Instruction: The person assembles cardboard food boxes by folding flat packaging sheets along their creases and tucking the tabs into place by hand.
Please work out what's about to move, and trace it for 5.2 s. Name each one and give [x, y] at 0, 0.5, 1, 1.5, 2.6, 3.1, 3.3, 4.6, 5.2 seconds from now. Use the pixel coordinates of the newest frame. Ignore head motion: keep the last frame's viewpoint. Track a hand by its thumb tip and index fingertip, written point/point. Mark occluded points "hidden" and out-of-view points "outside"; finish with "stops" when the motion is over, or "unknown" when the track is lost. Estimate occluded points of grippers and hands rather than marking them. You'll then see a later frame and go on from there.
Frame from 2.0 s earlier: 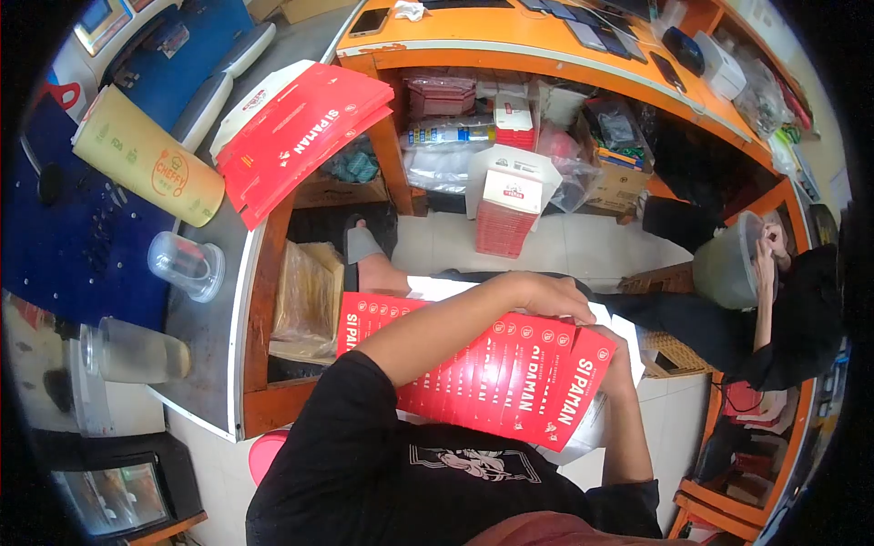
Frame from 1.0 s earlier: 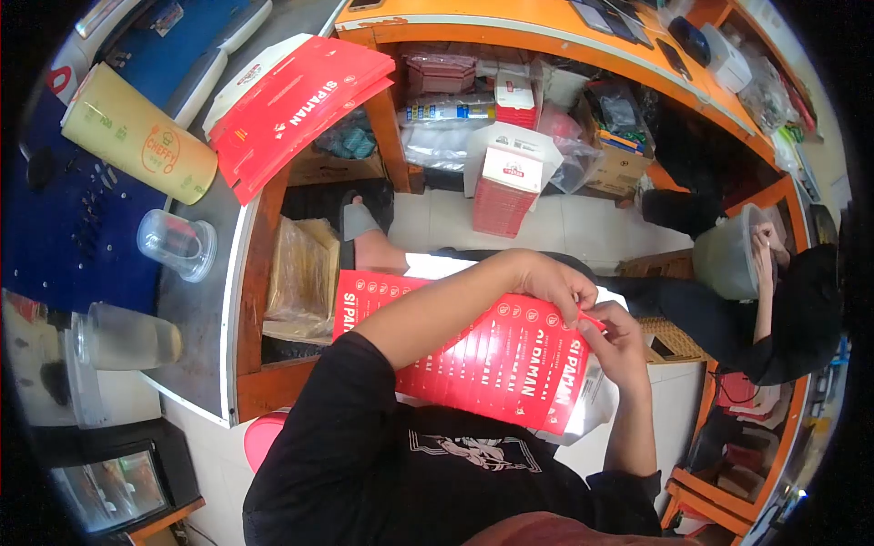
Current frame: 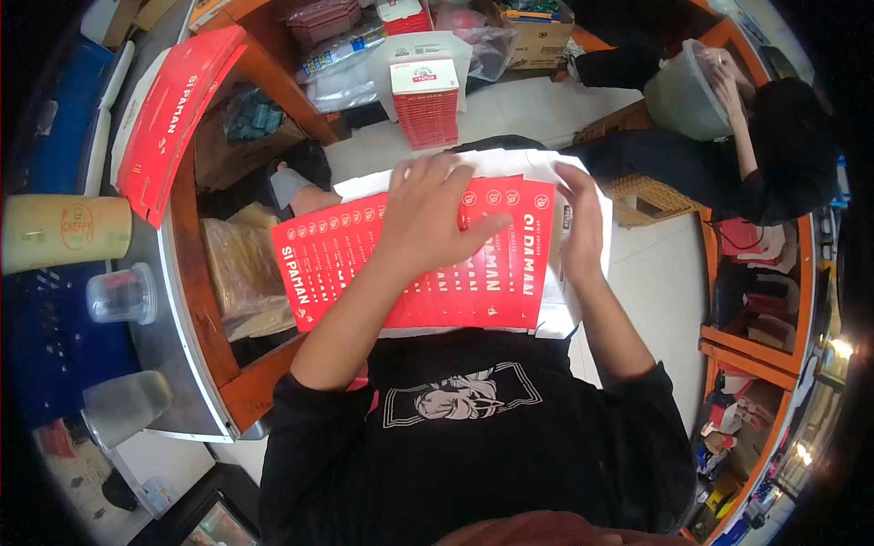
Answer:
red and white folded food box: [549, 254] [539, 254] [531, 241] [557, 221] [562, 224] [562, 243] stops
red and white cardboard box sheet: [175, 116] [175, 116] [175, 116] [175, 116] [167, 103] [101, 82] [64, 86] outside [348, 174]
stack of nested red food boxes: [407, 259] [394, 269] [390, 271] [411, 257] [405, 274] stops
left hand: [501, 224]/[471, 166] [512, 229]/[471, 200] [485, 253]/[462, 212] [468, 173]/[445, 156] [189, 118]/[167, 114] [81, 126]/[85, 117] [37, 144]/[42, 138] [464, 91]/[492, 44] [69, 250]/[173, 40]
right hand: [585, 192]/[559, 169] [569, 153]/[518, 171] [498, 203]/[491, 183] [521, 191]/[526, 162] [573, 172]/[547, 174] [599, 165]/[575, 166] [604, 142]/[590, 139] [658, 54]/[690, 5] [474, 258]/[403, 176]

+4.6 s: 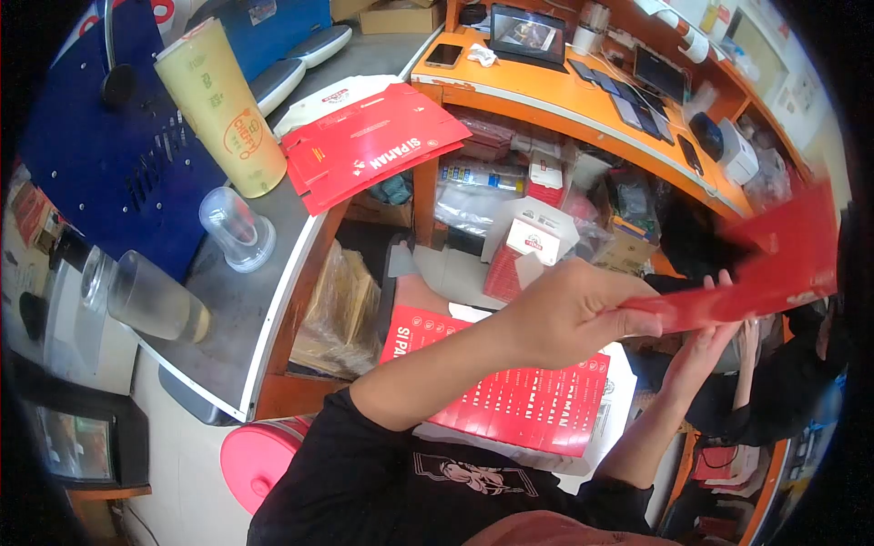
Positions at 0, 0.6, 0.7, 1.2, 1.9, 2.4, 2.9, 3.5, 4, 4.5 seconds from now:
red and white cardboard box sheet: [751, 280] [577, 326] [593, 311] [644, 354] [635, 326] [617, 313] [608, 319] [612, 340] [604, 376] [619, 275]
left hand: [651, 328]/[658, 308] [542, 273]/[545, 175] [537, 277]/[562, 211] [583, 401]/[603, 355] [575, 388]/[580, 376] [586, 410]/[608, 401] [597, 406]/[627, 384] [590, 440]/[600, 420] [635, 369]/[642, 352] [623, 240]/[630, 225]
right hand: [707, 320]/[740, 287] [595, 390]/[587, 338] [607, 351]/[619, 301] [690, 329]/[712, 263] [657, 368]/[720, 319] [629, 413]/[655, 410] [642, 429]/[642, 406] [617, 438]/[641, 383] [618, 358]/[650, 300] [560, 379]/[580, 363]

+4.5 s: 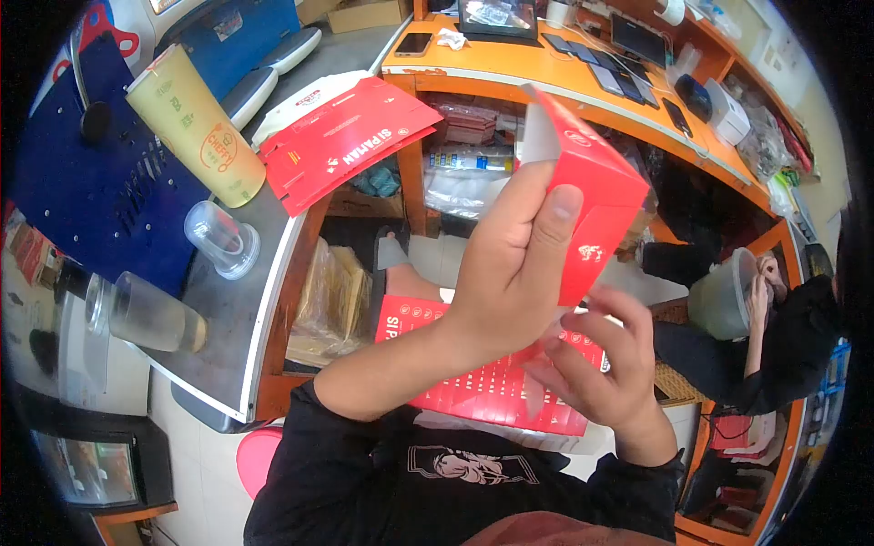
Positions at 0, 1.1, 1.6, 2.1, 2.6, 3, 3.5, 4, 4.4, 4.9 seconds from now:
red and white cardboard box sheet: [576, 239] [551, 365] [596, 302] [546, 333] [521, 331] [531, 317] [507, 346] [495, 305] [498, 295] [507, 307]
left hand: [574, 200]/[587, 185] [552, 408]/[586, 388] [546, 224]/[592, 251] [544, 400]/[556, 377] [525, 388]/[546, 366] [529, 391]/[544, 382] [523, 402]/[546, 377] [505, 294]/[515, 258] [498, 281]/[513, 269] [531, 309]/[531, 272]
right hand: [538, 356]/[555, 338] [555, 404]/[619, 334] [659, 276]/[609, 245] [575, 276]/[543, 281] [562, 393]/[572, 358] [562, 364]/[566, 326] [570, 391]/[546, 370] [514, 389]/[528, 352] [542, 360]/[560, 338] [529, 372]/[550, 350]

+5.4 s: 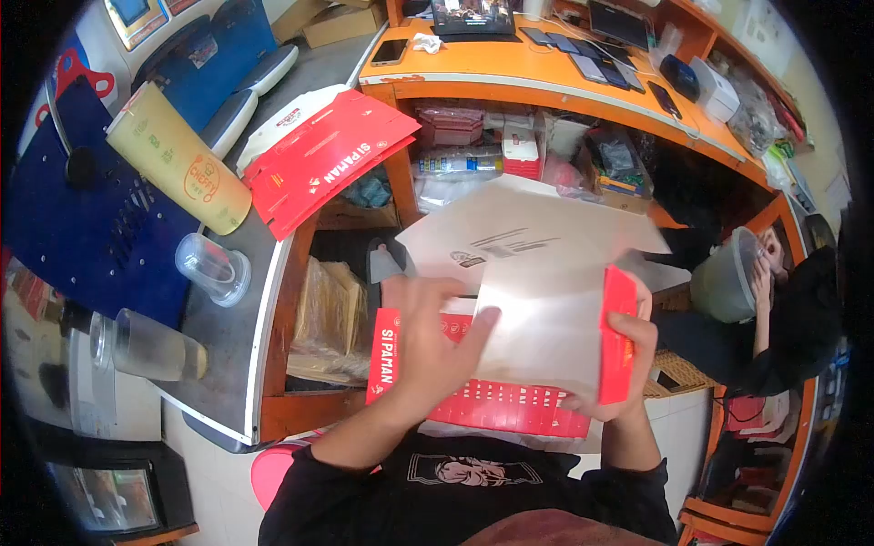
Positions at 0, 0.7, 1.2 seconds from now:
left hand: [484, 309]/[460, 282] [491, 374]/[492, 284] [513, 352]/[483, 257]
right hand: [550, 402]/[609, 317] [598, 364]/[619, 311] [570, 396]/[607, 305]

